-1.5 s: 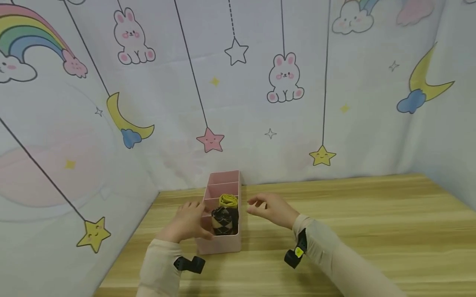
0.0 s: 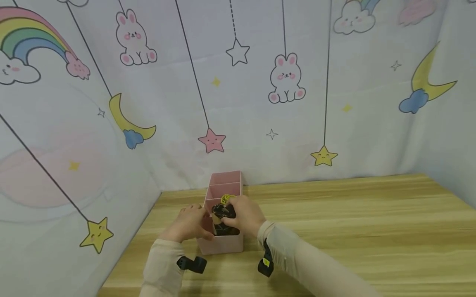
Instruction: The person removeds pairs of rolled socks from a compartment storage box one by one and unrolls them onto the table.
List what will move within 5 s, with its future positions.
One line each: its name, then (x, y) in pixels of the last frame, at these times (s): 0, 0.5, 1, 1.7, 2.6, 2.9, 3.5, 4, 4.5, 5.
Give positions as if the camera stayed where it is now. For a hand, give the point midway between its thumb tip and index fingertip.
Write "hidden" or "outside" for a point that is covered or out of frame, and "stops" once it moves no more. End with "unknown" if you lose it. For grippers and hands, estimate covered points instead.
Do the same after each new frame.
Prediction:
brown argyle sock: (224, 219) (228, 209) (241, 204) (254, 208) (265, 234) (273, 232) (279, 231) (281, 234) (279, 229) (277, 232)
brown argyle sock: (224, 219) (228, 209) (241, 204) (254, 208) (265, 234) (273, 232) (279, 231) (281, 234) (279, 229) (277, 232)
left hand: (209, 227) (208, 226) (212, 221) (227, 212) (254, 230) (261, 236) (265, 234) (265, 229) (266, 229) (262, 228)
right hand: (221, 212) (227, 198) (242, 194) (256, 196) (268, 219) (274, 221) (280, 223) (277, 221) (278, 225) (275, 228)

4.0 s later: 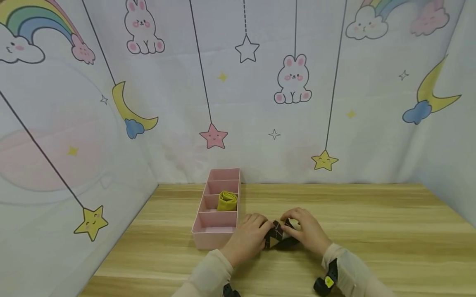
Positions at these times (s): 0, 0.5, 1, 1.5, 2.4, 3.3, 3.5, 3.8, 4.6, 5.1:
brown argyle sock: (279, 234) (277, 230) (274, 233) (274, 231) (272, 227) stops
left hand: (263, 228) (264, 229) (260, 227) (266, 239) (271, 250) stops
right hand: (276, 222) (276, 225) (273, 229) (273, 227) (275, 220) (271, 221) (271, 222) (272, 217) (277, 209) (275, 204)

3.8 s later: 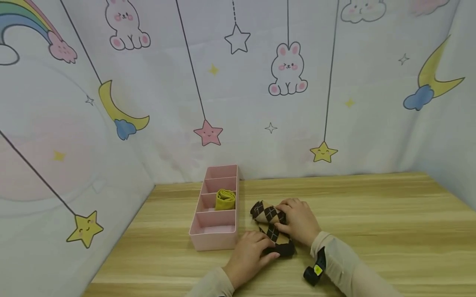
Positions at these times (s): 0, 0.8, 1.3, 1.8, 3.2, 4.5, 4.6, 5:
right hand: (271, 214) (276, 206) (273, 201) (275, 201) (276, 197) (275, 187) (275, 187) (272, 190)

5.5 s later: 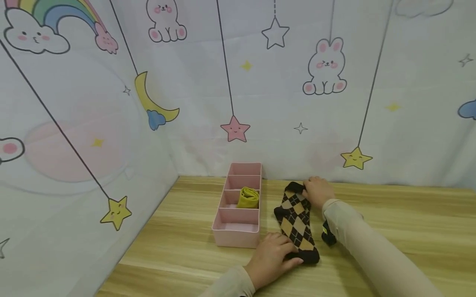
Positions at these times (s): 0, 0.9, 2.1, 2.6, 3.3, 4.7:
brown argyle sock: (297, 221) (297, 219) (299, 217) (302, 210) (323, 212) (332, 230)
left hand: (295, 255) (294, 255) (292, 252) (291, 244) (316, 251) (304, 249)
right hand: (299, 189) (302, 184) (300, 183) (302, 177) (323, 176) (334, 184)

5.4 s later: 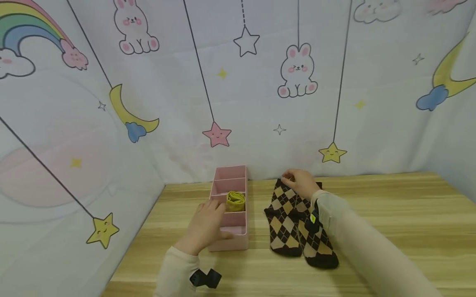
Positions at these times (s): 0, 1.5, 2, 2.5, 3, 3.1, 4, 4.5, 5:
yellow pair of socks: (236, 201) (234, 201) (235, 199) (241, 193) (251, 190) (254, 190) (283, 196) (297, 203) (309, 211)
left hand: (227, 222) (215, 225) (215, 225) (217, 223) (222, 215) (227, 213) (240, 211) (252, 211) (274, 218)
right hand: (276, 178) (231, 201) (232, 196) (239, 187) (250, 186) (253, 187) (283, 193) (296, 198) (308, 205)

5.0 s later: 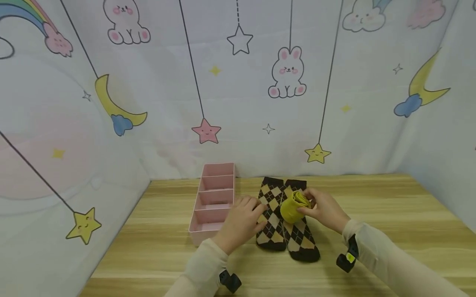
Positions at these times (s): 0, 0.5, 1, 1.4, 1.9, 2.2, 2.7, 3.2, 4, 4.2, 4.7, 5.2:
yellow pair of socks: (295, 207) (308, 215) (318, 224) (324, 226) (328, 228) (329, 229) (325, 224) stops
left hand: (262, 214) (277, 220) (298, 228) (311, 232) (316, 232) (316, 231) (307, 225) (308, 231) (313, 238) stops
right hand: (294, 202) (307, 211) (319, 220) (326, 224) (332, 218) (326, 225) (323, 223) (324, 220) (320, 209) (320, 207) (320, 206) (319, 211)

